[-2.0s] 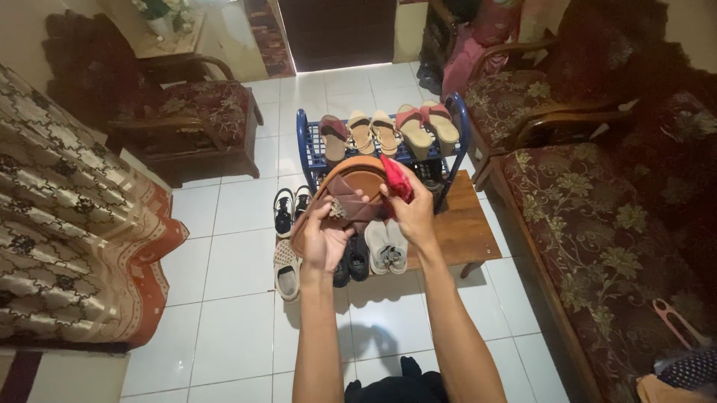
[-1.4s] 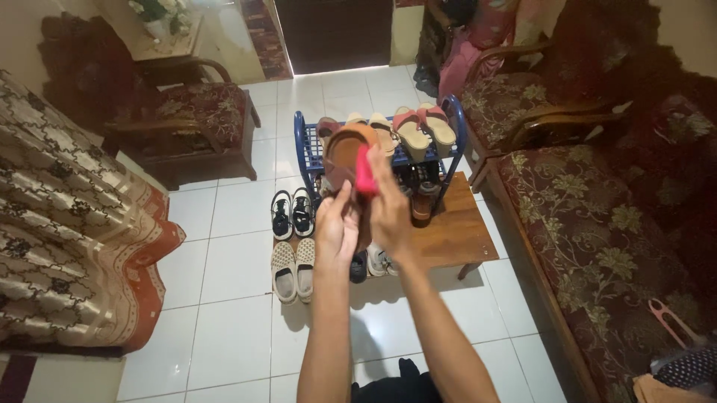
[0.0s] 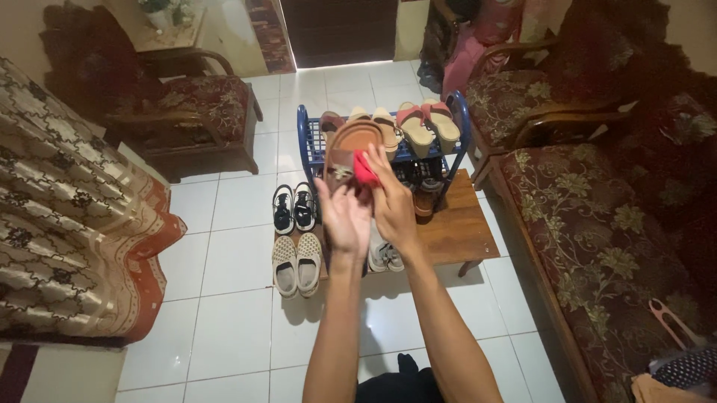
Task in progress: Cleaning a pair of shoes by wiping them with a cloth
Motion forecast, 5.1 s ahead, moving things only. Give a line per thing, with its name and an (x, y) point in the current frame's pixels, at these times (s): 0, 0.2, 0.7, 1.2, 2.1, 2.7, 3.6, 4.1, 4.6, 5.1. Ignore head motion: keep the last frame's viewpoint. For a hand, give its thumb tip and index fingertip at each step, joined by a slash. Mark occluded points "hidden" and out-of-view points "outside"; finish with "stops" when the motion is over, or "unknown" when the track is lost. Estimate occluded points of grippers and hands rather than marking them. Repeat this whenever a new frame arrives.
brown cross-strap sandal: (348, 174) (351, 179) (352, 181) (352, 180) (339, 168) (344, 176) (343, 181) (333, 174) (345, 166) (339, 162)
red cloth: (365, 168) (367, 160) (369, 164) (367, 179) (368, 177) (377, 167) (367, 148) (360, 193) (361, 154) (369, 190)
left hand: (314, 181)/(362, 164) (323, 188)/(352, 184) (320, 188)/(364, 168) (308, 188)/(358, 167) (278, 190)/(340, 162) (315, 186)/(334, 175) (330, 186)/(343, 177) (320, 184)/(334, 176) (340, 184)/(351, 170) (326, 179)/(339, 166)
right hand: (377, 180)/(368, 153) (370, 173)/(356, 146) (372, 176)/(359, 148) (380, 195)/(361, 164) (382, 197)/(370, 162) (392, 183)/(380, 152) (376, 163)/(376, 130) (366, 208)/(360, 180) (374, 179)/(367, 139) (366, 209)/(372, 177)

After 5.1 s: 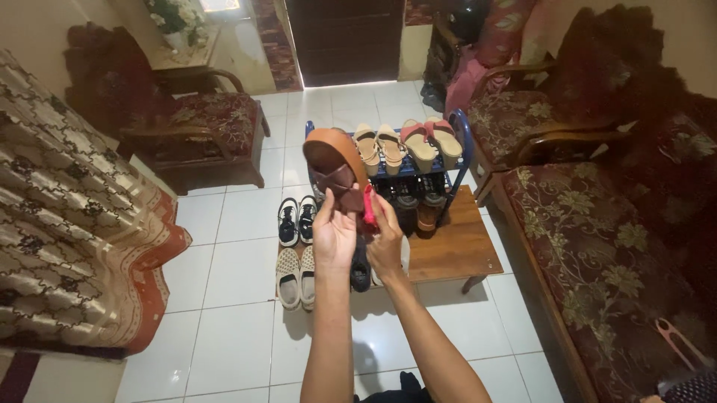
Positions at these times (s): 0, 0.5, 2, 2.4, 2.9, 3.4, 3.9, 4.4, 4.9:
brown cross-strap sandal: (339, 176) (340, 185) (316, 211) (326, 211) (360, 204) (402, 197) (441, 196) (426, 191) (414, 195)
red cloth: (369, 204) (379, 206) (373, 193) (350, 209) (413, 185) (445, 186) (449, 191) (479, 183) (409, 192)
left hand: (326, 193)/(339, 180) (343, 202)/(312, 189) (314, 228)/(309, 225) (324, 229)/(318, 227) (362, 221)/(355, 218) (405, 213)/(399, 210) (443, 216)/(437, 206) (430, 211)/(421, 205) (410, 217)/(407, 205)
right hand: (365, 223)/(371, 191) (383, 218)/(376, 191) (386, 212)/(384, 177) (365, 227)/(345, 197) (422, 203)/(420, 172) (460, 207)/(449, 175) (453, 207)/(440, 177) (495, 195)/(482, 171) (417, 210)/(399, 184)

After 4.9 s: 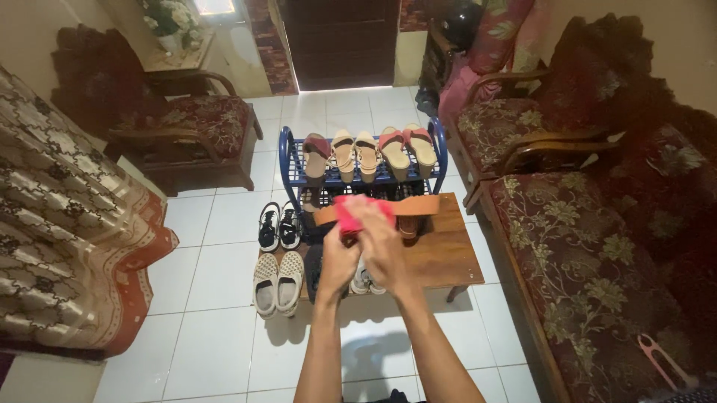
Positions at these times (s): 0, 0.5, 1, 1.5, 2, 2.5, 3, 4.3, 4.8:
brown cross-strap sandal: (373, 213) (339, 207) (332, 210) (323, 209) (317, 211) (326, 210) (332, 211) (316, 211) (334, 210)
red cloth: (358, 213) (383, 200) (325, 214) (365, 201) (379, 193) (343, 206) (329, 210) (378, 191) (398, 197)
left hand: (368, 235)/(366, 223) (338, 226)/(333, 219) (323, 229)/(321, 219) (320, 228)/(316, 223) (313, 232)/(308, 226) (320, 230)/(315, 225) (326, 229)/(323, 222) (300, 232)/(299, 224) (313, 234)/(313, 230)
right hand: (366, 231)/(348, 205) (389, 216)/(377, 188) (337, 230)/(316, 205) (368, 216)/(358, 189) (391, 209)/(382, 181) (357, 227)/(336, 195) (339, 227)/(321, 198) (385, 204)/(381, 178) (367, 194)/(394, 177)

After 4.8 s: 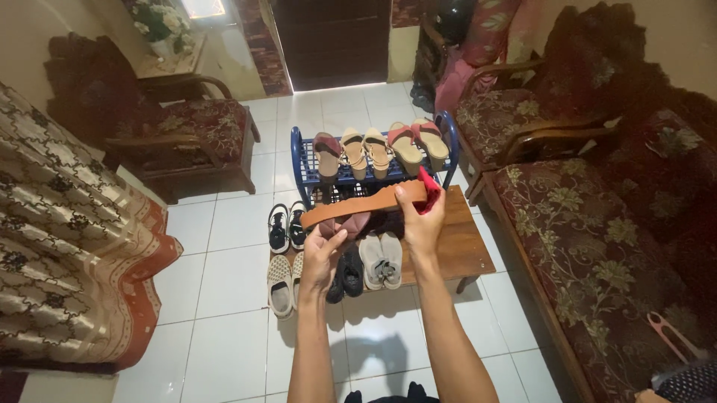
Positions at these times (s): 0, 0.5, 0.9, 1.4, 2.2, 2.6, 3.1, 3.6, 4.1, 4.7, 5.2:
brown cross-strap sandal: (364, 207) (378, 209) (378, 215) (367, 216) (354, 218) (357, 217) (361, 207) (379, 202) (340, 184) (336, 196) (333, 192)
red cloth: (429, 190) (425, 182) (398, 195) (392, 191) (396, 205) (384, 204) (390, 205) (402, 194) (403, 193) (370, 201) (380, 201)
left hand: (343, 232)/(342, 228) (391, 238)/(362, 192) (374, 221)/(368, 201) (360, 227)/(350, 204) (348, 226)/(336, 206) (350, 226)/(336, 204) (340, 224)/(317, 196) (391, 245)/(379, 219) (374, 220)/(358, 203) (367, 235)/(353, 211) (368, 226)/(358, 214)
right hand: (399, 189)/(423, 171) (393, 191)/(428, 175) (371, 209)/(403, 179) (398, 202)/(392, 180) (416, 196)/(400, 190) (370, 224)/(375, 186) (396, 219)/(395, 186) (397, 209)/(409, 178) (406, 206)/(405, 191) (384, 222)/(375, 192) (397, 213)/(386, 191)

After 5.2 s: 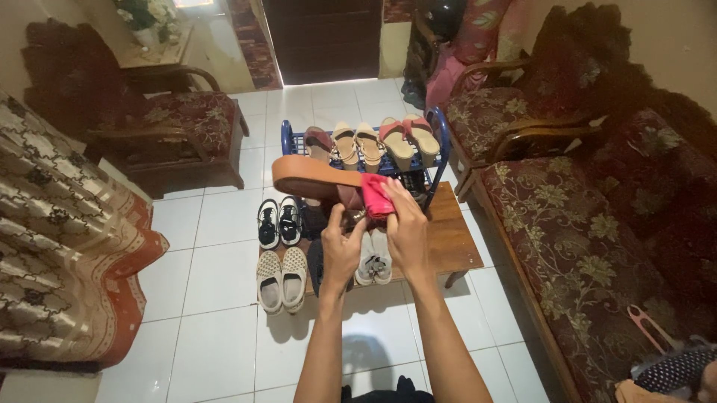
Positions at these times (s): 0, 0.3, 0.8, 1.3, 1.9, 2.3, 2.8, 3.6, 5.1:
brown cross-strap sandal: (330, 185) (363, 194) (322, 183) (324, 191) (334, 191) (335, 188) (329, 188) (330, 193) (324, 200)
red cloth: (378, 195) (352, 188) (372, 189) (377, 192) (355, 203) (376, 194) (346, 210) (350, 197) (362, 204)
left hand: (365, 220)/(355, 208) (381, 234)/(384, 228) (358, 213)/(348, 209) (358, 212)/(344, 207) (366, 221)/(350, 203) (370, 216)/(360, 203) (360, 224)/(344, 200) (364, 223)/(354, 209) (347, 215)/(334, 203)
right hand: (395, 207)/(384, 185) (369, 206)/(351, 176) (388, 209)/(376, 178) (393, 208)/(380, 182) (374, 218)/(355, 191) (394, 204)/(380, 179) (365, 221)/(347, 200) (368, 207)/(351, 185) (373, 218)/(357, 195)

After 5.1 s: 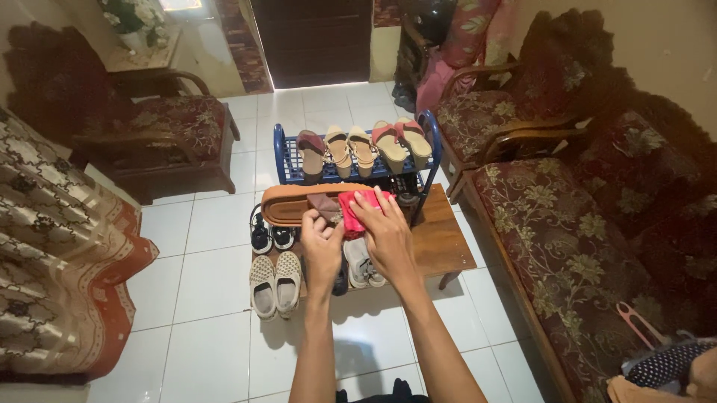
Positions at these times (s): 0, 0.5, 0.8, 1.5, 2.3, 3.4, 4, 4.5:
brown cross-strap sandal: (320, 207) (314, 209) (326, 205) (312, 212) (330, 212) (322, 218) (296, 216) (318, 215)
red cloth: (358, 210) (376, 212) (384, 194) (385, 202) (380, 206) (376, 211) (360, 228) (392, 210)
left hand: (344, 222)/(330, 209) (338, 218)/(320, 210) (338, 218)/(321, 212) (322, 216)/(306, 211) (354, 225)/(343, 208) (350, 228)/(336, 213) (323, 215)/(307, 208) (329, 217)/(312, 211)
right hand: (370, 225)/(354, 202) (390, 223)/(366, 203) (402, 208)/(388, 183) (399, 218)/(391, 189) (381, 222)/(364, 196) (373, 227)/(357, 208) (368, 240)/(342, 221) (396, 218)/(394, 197)

